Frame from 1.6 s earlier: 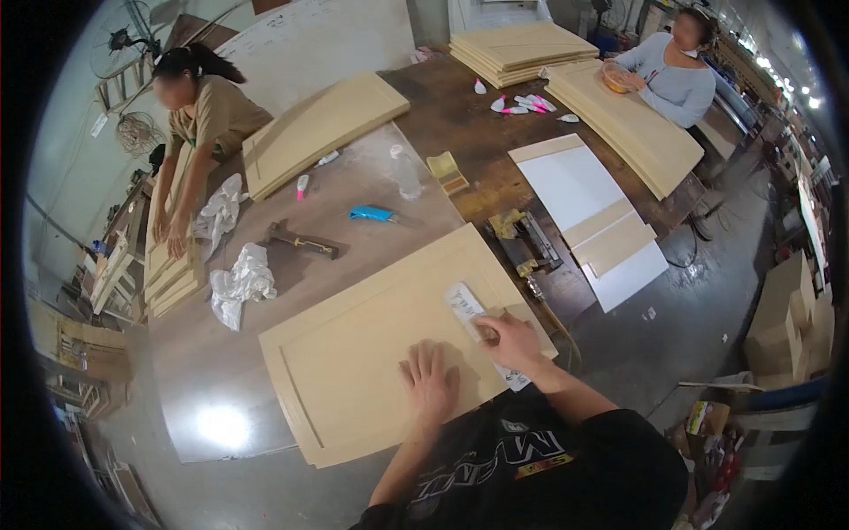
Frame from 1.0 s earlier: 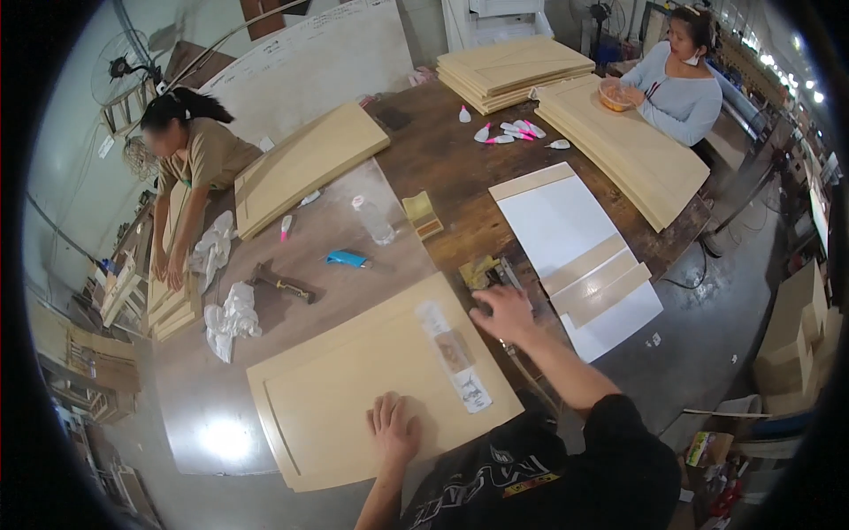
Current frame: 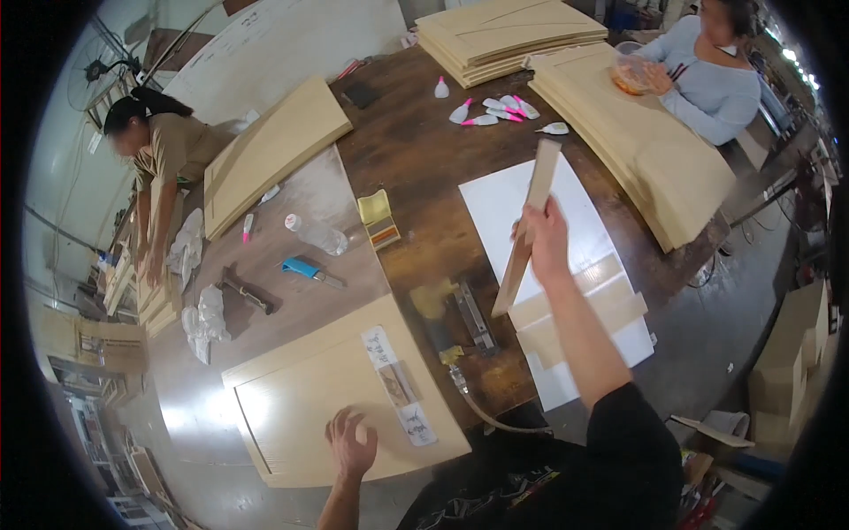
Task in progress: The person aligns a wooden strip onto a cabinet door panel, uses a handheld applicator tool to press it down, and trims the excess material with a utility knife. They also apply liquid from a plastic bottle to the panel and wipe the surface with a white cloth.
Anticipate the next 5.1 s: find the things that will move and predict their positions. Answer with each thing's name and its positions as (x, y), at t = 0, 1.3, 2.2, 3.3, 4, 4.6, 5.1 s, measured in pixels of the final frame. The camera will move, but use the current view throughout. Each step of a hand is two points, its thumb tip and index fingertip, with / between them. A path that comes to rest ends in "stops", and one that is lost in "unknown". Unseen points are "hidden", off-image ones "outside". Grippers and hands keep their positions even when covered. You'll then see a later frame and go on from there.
white spacer template with wooden handle: (397, 384) (474, 272) (461, 283) (451, 261) (472, 209) (488, 201) (467, 234)
thin wooden strip: (527, 228) (430, 279) (437, 282) (421, 266) (444, 211) (460, 201) (441, 234)
left hand: (368, 428)/(357, 409) (445, 299)/(429, 272) (446, 298)/(431, 283) (435, 262)/(417, 215) (440, 282)/(429, 220) (448, 271)/(447, 214) (442, 267)/(439, 221)
right hand: (522, 207)/(524, 193) (469, 271)/(477, 247) (455, 279)/(463, 258) (445, 261)/(444, 239) (468, 207)/(470, 182) (475, 218)/(488, 170) (458, 256)/(461, 206)

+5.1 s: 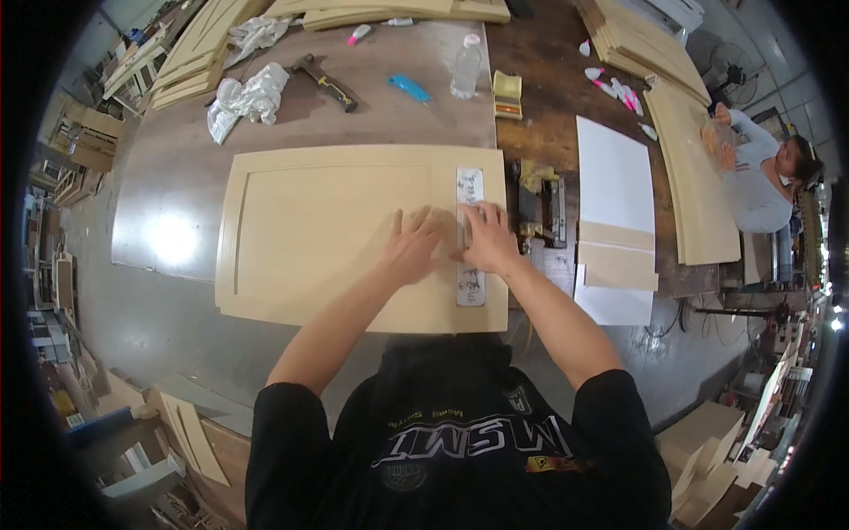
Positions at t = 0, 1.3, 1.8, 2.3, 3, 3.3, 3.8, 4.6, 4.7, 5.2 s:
white spacer template with wooden handle: (470, 235) (479, 287) (479, 287) (479, 287) (479, 287) (479, 287) (483, 286) (554, 267) (554, 267) hidden
thin wooden strip: (443, 235) (456, 287) (454, 282) (455, 278) (456, 282) (456, 282) (456, 282) (456, 282) (456, 282) hidden
yellow pneumatic nail gun: (540, 201) (513, 238) (513, 253) (486, 339) (534, 313) (552, 269) (565, 291) (565, 291) (565, 291) hidden
beige cabinet door panel: (361, 236) (361, 236) (361, 236) (361, 236) (361, 236) (361, 236) (361, 236) (372, 263) (356, 272) (357, 175)
left hand: (443, 267)/(442, 221) (454, 308)/(466, 266) (446, 300)/(463, 259) (430, 341)/(439, 292) (436, 337)/(442, 291) (431, 339)/(436, 293) (429, 339)/(432, 294) (393, 351)/(416, 330) (389, 352)/(409, 331) (355, 190)/(310, 154)
right hand: (460, 256)/(463, 207) (493, 222)/(497, 234) (489, 234)/(489, 234) (478, 353)/(481, 320) (521, 309)/(530, 285) (515, 258)/(536, 237) (471, 294)/(485, 265) (519, 344)/(529, 321) (516, 342)/(534, 312) (557, 260)/(554, 242)

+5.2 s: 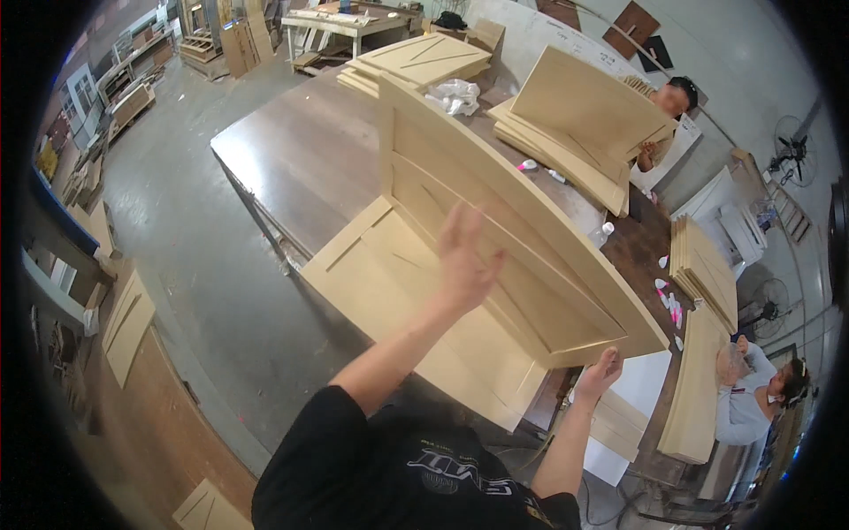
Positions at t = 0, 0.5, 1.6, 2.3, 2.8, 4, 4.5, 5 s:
beige cabinet door panel: (497, 238) (505, 292) outside hidden hidden hidden hidden hidden
beige cabinet door panel: (418, 318) (418, 318) (418, 318) (418, 318) (418, 318) (450, 326) (496, 260) (463, 317)
left hand: (501, 248)/(483, 208) (394, 290)/(418, 287) unknown
right hand: (609, 349)/(607, 338) (614, 368)/(610, 357) outside outside (400, 494)/(402, 492) (513, 444)/(519, 442) (596, 347)/(586, 336) (571, 365)/(585, 363)

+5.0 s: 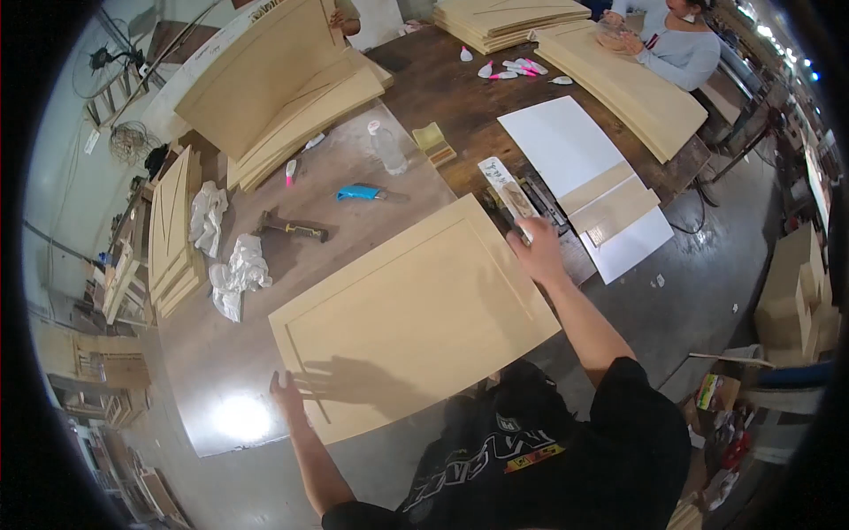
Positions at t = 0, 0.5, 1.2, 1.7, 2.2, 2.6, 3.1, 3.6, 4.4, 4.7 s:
white spacer template with wooden handle: (512, 199) (485, 289) (491, 273) stops
thin wooden strip: (625, 219) (625, 219) (625, 219) (607, 230) (643, 243) (582, 279) (483, 316) (468, 284) stops
left hand: (285, 369)/(277, 370) (444, 336)/(425, 310) (443, 326)/(435, 309) (597, 258)/(586, 245) (625, 260)/(616, 253) (580, 289)/(584, 282) (490, 315)/(477, 306) (484, 277)/(451, 281) (477, 288)/(458, 278) (487, 300)/(469, 281)
right hand: (512, 237)/(520, 218) (488, 299)/(488, 280) (529, 267)/(532, 253) (646, 210)/(649, 200) (658, 189)/(653, 177) (585, 194)/(555, 201) (485, 273)/(480, 247) (486, 272)/(483, 253) (492, 274)/(486, 256) (492, 278)/(485, 258)

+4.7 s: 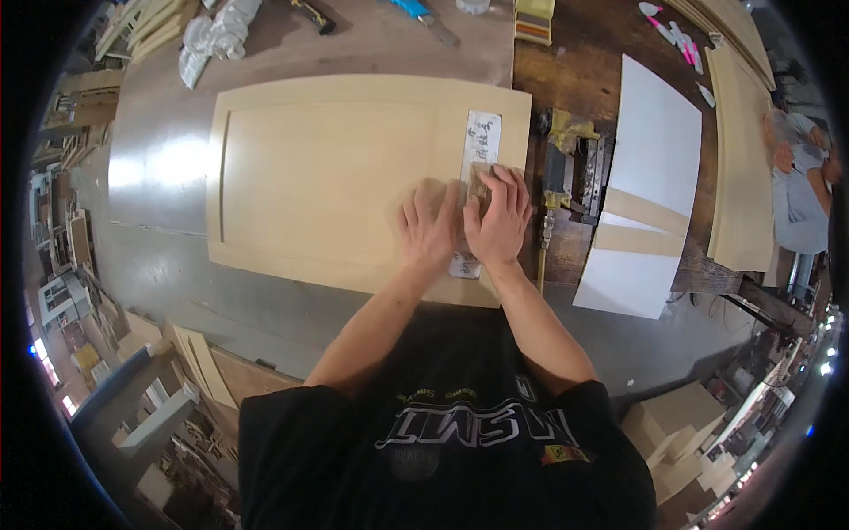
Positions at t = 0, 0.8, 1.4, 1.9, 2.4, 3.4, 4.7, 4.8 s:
yellow pneumatic nail gun: (573, 160) (573, 160) (573, 160) (573, 160) (573, 160) (508, 132) (486, 282) (477, 284)
left hand: (453, 215)/(450, 182) (443, 211)/(466, 141) (431, 272)/(442, 198) (449, 210)/(447, 158) (455, 155)/(463, 123) (451, 175)/(444, 121) (432, 265)/(431, 211) (432, 265)/(430, 212)
right hand: (475, 200)/(485, 173) (477, 196)/(488, 172) (478, 196)/(489, 173) (476, 194)/(488, 171) (478, 189)/(490, 170) (491, 120)/(488, 90) (480, 293)/(485, 247) (472, 296)/(474, 251)

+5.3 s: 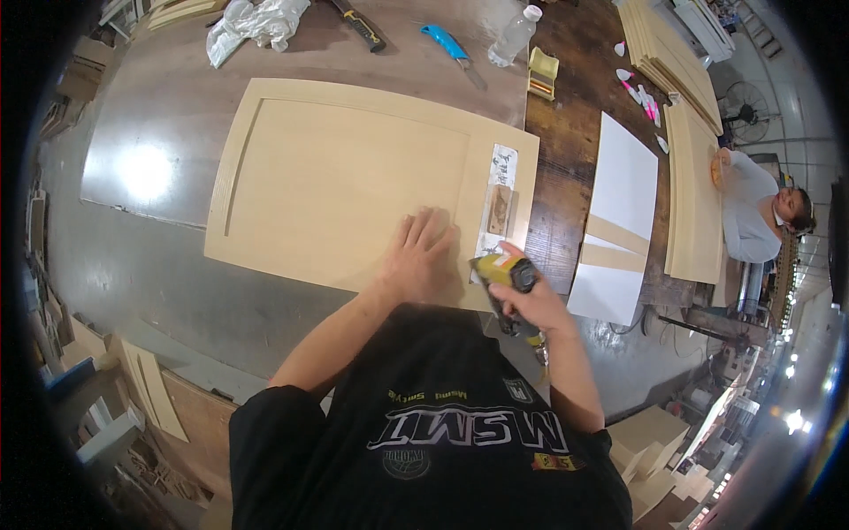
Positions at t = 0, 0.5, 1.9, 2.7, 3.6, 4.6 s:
thin wooden strip: (471, 208) (471, 206) (514, 266) hidden hidden hidden
yellow pneumatic nail gun: (504, 280) (566, 194) hidden hidden hidden (587, 224)
beige cabinet door panel: (371, 188) (371, 188) (376, 152) (378, 296) outside outside
left hand: (450, 270)/(452, 222) (443, 256)/(446, 229) (338, 151)/(304, 84) (299, 427)/(299, 395) outside (417, 468)/(406, 461)
right hand: (495, 288)/(501, 247) (545, 181)/(567, 162) (573, 246)/(565, 219) (558, 212)/(546, 198) outside (432, 403)/(430, 393)

